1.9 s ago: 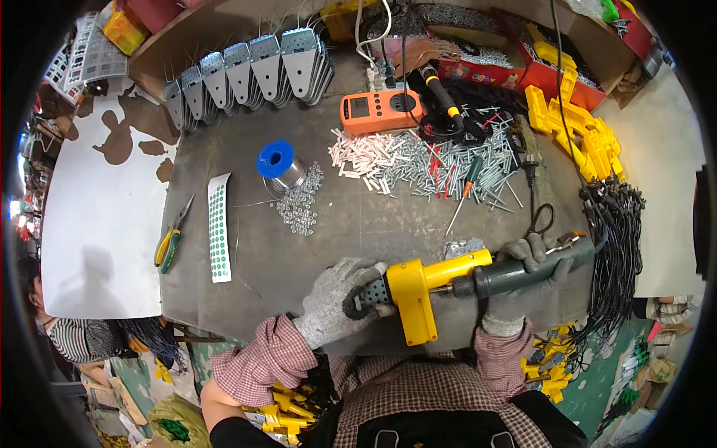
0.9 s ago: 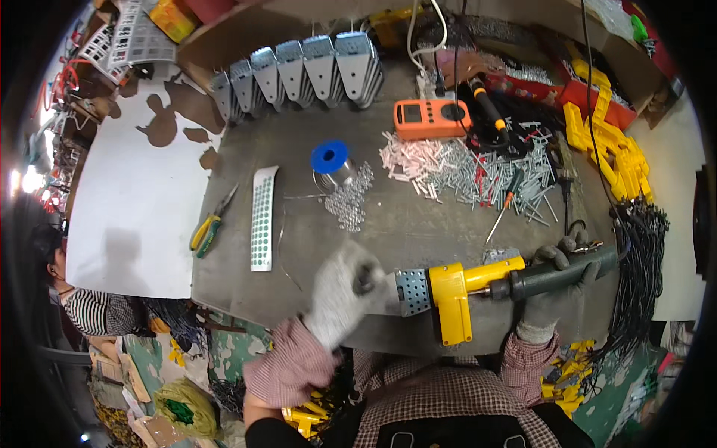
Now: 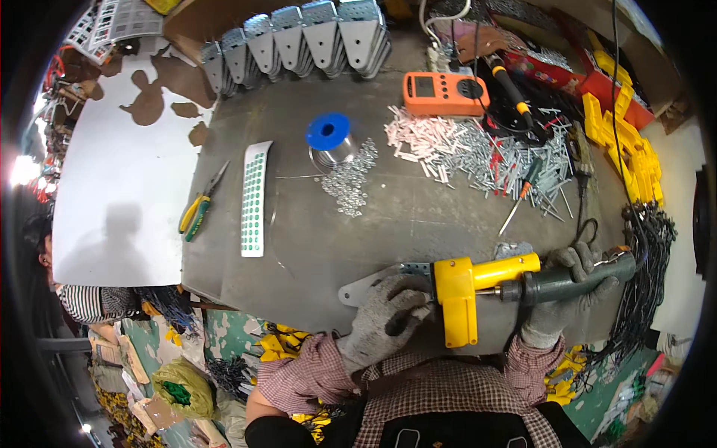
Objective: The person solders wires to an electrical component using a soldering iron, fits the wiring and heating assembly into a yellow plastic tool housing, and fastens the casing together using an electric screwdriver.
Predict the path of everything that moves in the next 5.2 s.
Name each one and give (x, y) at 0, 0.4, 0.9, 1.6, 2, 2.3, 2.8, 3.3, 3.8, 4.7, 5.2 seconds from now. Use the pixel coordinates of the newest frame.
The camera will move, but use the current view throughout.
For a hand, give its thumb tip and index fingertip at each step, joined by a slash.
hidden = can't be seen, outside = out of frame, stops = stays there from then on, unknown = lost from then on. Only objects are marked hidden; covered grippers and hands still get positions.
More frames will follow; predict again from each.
dark green electric screwdriver: (569, 280) (568, 282) (574, 282) (580, 292) (592, 292) (598, 263) (578, 246) (597, 235) (654, 270) hidden hidden
assembled yellow welding tool with cord: (455, 288) (457, 291) (458, 287) (455, 286) (455, 286) (455, 286) (455, 290) (469, 280) (457, 329) (356, 286) (356, 286)
left hand: (421, 309)/(425, 300) (426, 312)/(427, 304) (419, 305)/(419, 279) (316, 269)/(304, 259) (311, 182)/(312, 175) (384, 260)/(379, 250) (418, 295)/(413, 278) (417, 287)/(419, 277) (403, 317)/(403, 290) (260, 170)/(236, 147) (259, 171)/(237, 150)
right hand: (615, 282)/(595, 264) (617, 285)/(599, 267) (615, 280)/(607, 251) (606, 268)/(596, 243) (610, 263)/(600, 230) (615, 241)/(602, 218) (616, 242)/(596, 222) (602, 248)/(575, 229) (627, 240)/(620, 218) (457, 69)/(453, 62) (467, 82)/(459, 71)

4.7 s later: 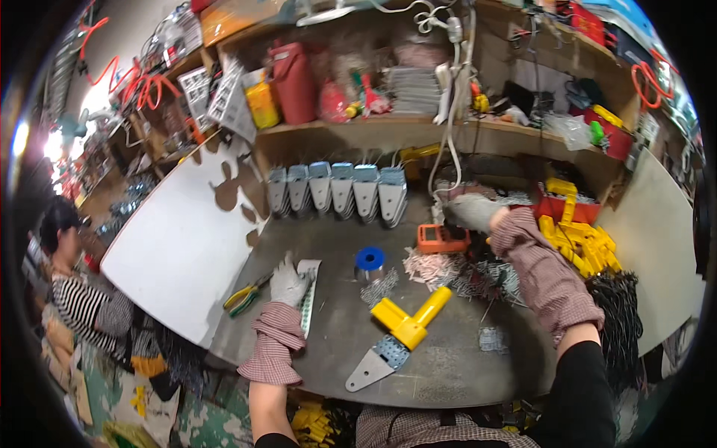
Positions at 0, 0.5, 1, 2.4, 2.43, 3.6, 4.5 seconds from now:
sheet of green dot stickers: (307, 298) (309, 289) (338, 316) (321, 295) stops
left hand: (316, 273)/(300, 251) (314, 274)/(297, 254) (337, 292)/(338, 285) (430, 320)/(420, 300) (432, 318)/(422, 300) outside (442, 300)/(435, 283)
right hand: (459, 217)/(457, 213) (465, 226)/(460, 219) (348, 289)/(347, 273) (452, 231)/(447, 222) (453, 224)/(449, 216) (403, 411)/(397, 411) (459, 413)/(437, 403)

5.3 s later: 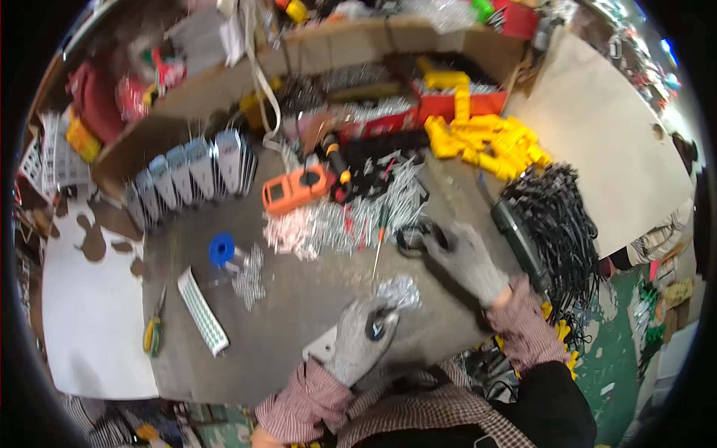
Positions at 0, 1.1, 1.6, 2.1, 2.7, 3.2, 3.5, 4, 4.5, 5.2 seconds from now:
dark green electric screwdriver: (520, 243) (520, 243) (520, 243) (520, 243) (520, 243) (520, 243) (520, 243) (520, 243) (520, 243) (528, 220)
metal heating plate with wires: (342, 338) (323, 350) hidden hidden hidden hidden hidden (324, 351) (329, 349) (337, 349)
yellow plastic housing half: hidden (463, 203) (410, 322) (408, 325) (402, 342) (409, 329) (406, 318) (423, 301) (378, 313) (387, 314)
left hand: (396, 322)/(392, 305) (373, 354)/(357, 323) (415, 242)/(418, 230) (439, 282)/(444, 273) (426, 320)/(435, 303) (398, 339)/(422, 310) (401, 336)/(414, 302) (386, 355)/(370, 298) (373, 353)/(349, 317) (384, 353)/(361, 319)
right hand: (430, 241)/(428, 216) (490, 208)/(484, 196) (438, 227)/(442, 215) (434, 344)/(426, 335) (438, 350)/(425, 343) (434, 341)/(425, 338) (422, 334)/(416, 323) (440, 333)/(433, 309) (402, 331)/(387, 300) (532, 227)/(537, 211)

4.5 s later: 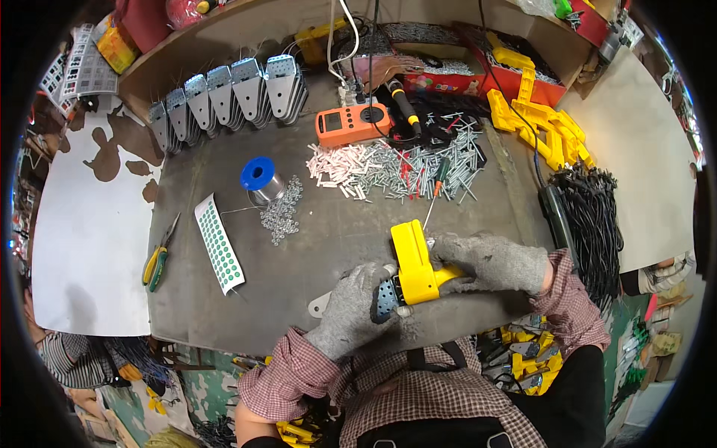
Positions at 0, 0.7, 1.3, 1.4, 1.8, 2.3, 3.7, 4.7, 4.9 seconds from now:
dark green electric screwdriver: (558, 222) (578, 207) (517, 235) (512, 235) (515, 236) (516, 234) (530, 239) (519, 258) (517, 258)
left hand: (405, 312)/(389, 267) (416, 314)/(400, 271) (404, 314)/(389, 273) (404, 314)/(389, 273) (297, 231)/(293, 220) (375, 298)/(368, 286) (315, 241)/(311, 233) (286, 222)/(294, 185) (287, 220)/(287, 201)
right hand: (445, 291)/(433, 254) (576, 217)/(580, 204) (545, 216)/(535, 204) (542, 217)/(532, 202) (543, 218)/(531, 191) (544, 216)/(529, 196) (562, 227)/(548, 203) (554, 250)/(540, 219) (553, 248)/(538, 219)

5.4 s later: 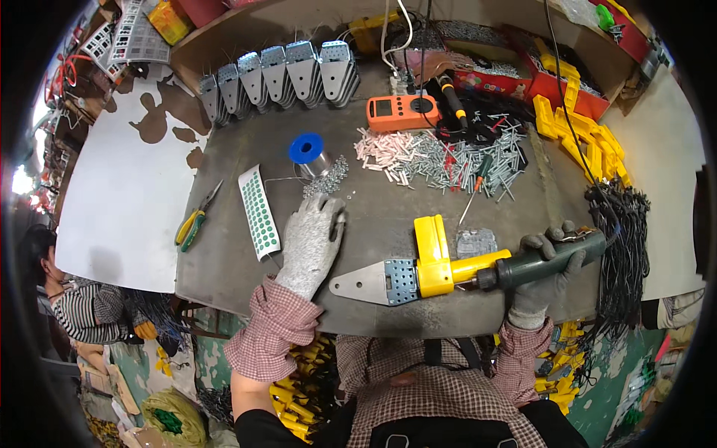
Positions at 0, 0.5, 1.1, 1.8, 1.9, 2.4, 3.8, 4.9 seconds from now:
dark green electric screwdriver: (544, 260) (539, 262) (543, 263) (537, 261) (541, 265) (554, 238) (582, 215) (582, 215)
metal heating plate with wires: (376, 283) (376, 283) (374, 282) (369, 284) (374, 282) (377, 275) (398, 266) (378, 290)
yellow plastic housing half: (435, 264) (435, 264) (433, 265) (425, 264) (429, 266) (431, 262) (449, 273) (429, 290)
black power cord with plug: hidden hidden hidden hidden hidden hidden (622, 229) (550, 197)
left hand: (340, 216)/(337, 205) (350, 222)/(346, 208) (407, 307)/(401, 298) (402, 305)/(397, 294) (407, 307)/(402, 296) (405, 294)/(395, 275) (387, 248)/(394, 241) (368, 282)/(375, 270)
right hand: (583, 257)/(571, 225) (577, 257)/(567, 226) (583, 256)/(567, 238) (577, 255)/(554, 240) (582, 260)/(560, 244) (576, 218)/(563, 207) (615, 230)/(623, 226) (568, 182)/(571, 167)

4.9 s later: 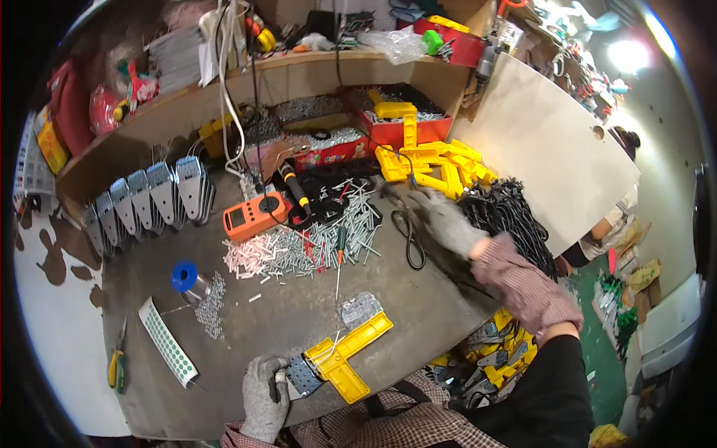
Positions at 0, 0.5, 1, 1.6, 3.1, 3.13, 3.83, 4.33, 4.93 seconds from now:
black power cord with plug: (410, 235) (396, 244) (392, 236) (370, 237) (378, 240) stops
small white insulating sleeve: hidden hidden hidden hidden hidden hidden (314, 320) (314, 324) (318, 334)
small white insulating sleeve: (254, 298) (254, 298) (254, 298) (254, 298) (254, 298) (254, 298) (267, 301) (277, 304) (287, 308)
left hand: (282, 377)/(282, 365) (277, 374)/(277, 367) (348, 327)/(347, 297) (342, 326)/(345, 317) (313, 325)/(306, 308) (312, 321)/(304, 304) (266, 305)/(260, 297) (273, 311)/(273, 301) (286, 317)/(282, 304)
right hand: (422, 214)/(421, 200) (431, 308)/(413, 298) (371, 301)/(359, 288) (407, 312)/(387, 281) (315, 315)/(304, 302) (312, 314)/(303, 302) (318, 306)/(324, 312) (316, 312)/(321, 308) (319, 319)/(323, 314)

